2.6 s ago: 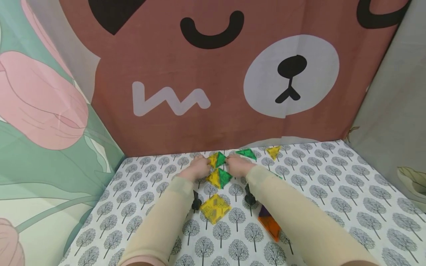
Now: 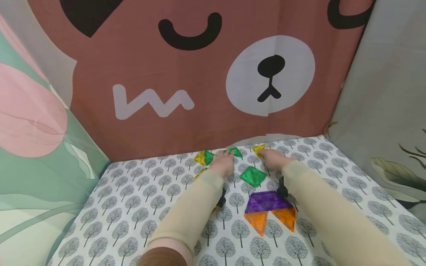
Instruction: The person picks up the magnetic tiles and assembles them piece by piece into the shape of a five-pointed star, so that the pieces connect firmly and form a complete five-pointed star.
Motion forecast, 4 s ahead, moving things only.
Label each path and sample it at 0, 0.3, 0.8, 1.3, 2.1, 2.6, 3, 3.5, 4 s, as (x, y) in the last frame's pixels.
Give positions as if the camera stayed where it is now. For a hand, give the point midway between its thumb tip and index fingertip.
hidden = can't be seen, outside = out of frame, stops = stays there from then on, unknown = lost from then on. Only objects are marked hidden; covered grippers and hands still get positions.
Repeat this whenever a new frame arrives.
yellow triangular magnetic tile: (259, 150) (257, 152) (257, 152) (258, 153) (256, 153) (253, 153) (251, 153) stops
left hand: (233, 157) (234, 156) (235, 158) (237, 158) (235, 161) (239, 162) (241, 162) (244, 163) unknown

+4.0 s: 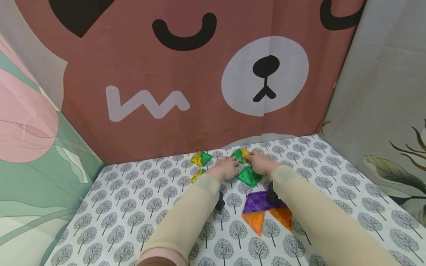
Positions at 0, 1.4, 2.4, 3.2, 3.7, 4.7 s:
right hand: (251, 159) (296, 199) (295, 203) (298, 202) (298, 202) (290, 207)

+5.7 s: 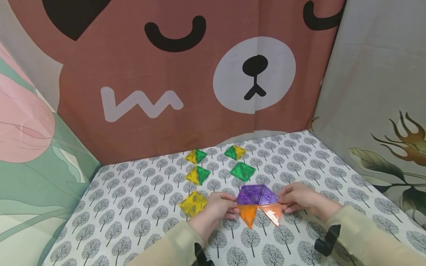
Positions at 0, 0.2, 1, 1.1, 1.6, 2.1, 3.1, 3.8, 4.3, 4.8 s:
purple and orange magnetic tile assembly: (258, 204) (258, 203) (256, 202) (256, 202) (256, 203) (255, 204) (254, 205) (254, 206) (248, 215) (248, 215)
left hand: (239, 203) (238, 203) (237, 203) (237, 203) (238, 204) (238, 204) (238, 208) (237, 209) (229, 208) (196, 201)
right hand: (280, 201) (280, 201) (278, 201) (278, 202) (277, 202) (276, 204) (274, 203) (274, 204) (275, 202) (255, 196)

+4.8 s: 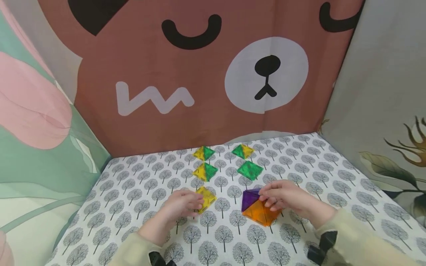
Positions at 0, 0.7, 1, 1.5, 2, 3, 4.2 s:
yellow magnetic tile diamond: (205, 199) (205, 199) (205, 199) (204, 201) (206, 202) (221, 191) (257, 182)
left hand: (204, 196) (186, 196) (186, 196) (190, 198) (196, 202) (210, 189) (246, 184)
right hand: (262, 194) (225, 195) (222, 194) (224, 193) (226, 195) (236, 187) (268, 181)

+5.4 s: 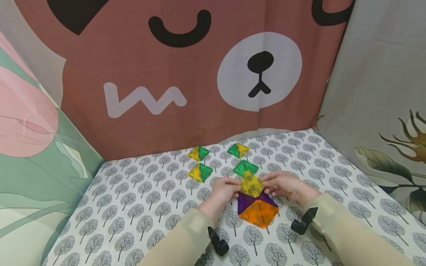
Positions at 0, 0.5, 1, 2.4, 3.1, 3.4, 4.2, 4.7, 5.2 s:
purple and orange magnetic tile assembly: (257, 207) (257, 207) (257, 207) (257, 208) (253, 210) (252, 212) stops
yellow magnetic tile diamond: (252, 184) (251, 185) (251, 186) (250, 186) (236, 195) (233, 200) (230, 205) stops
left hand: (243, 185) (243, 186) (243, 186) (239, 187) (228, 205) (226, 212) (195, 197) (180, 181) (181, 174)
right hand: (263, 182) (262, 183) (262, 183) (289, 203) (280, 186) (274, 184) (265, 175) (234, 171) (221, 161)

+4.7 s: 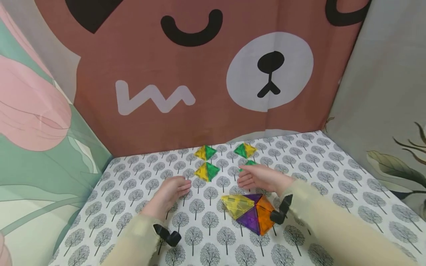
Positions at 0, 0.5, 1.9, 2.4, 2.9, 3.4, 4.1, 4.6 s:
yellow and green magnetic tile diamond: (207, 171) (207, 171) (208, 178) (212, 176) (227, 175) (247, 176) (252, 186) (252, 188)
left hand: (186, 180) (188, 173) (197, 177) (202, 176) (215, 173) (233, 177) (240, 186) (241, 189)
right hand: (241, 171) (228, 161) (224, 165) (228, 169) (241, 170) (259, 174) (266, 185) (265, 186)

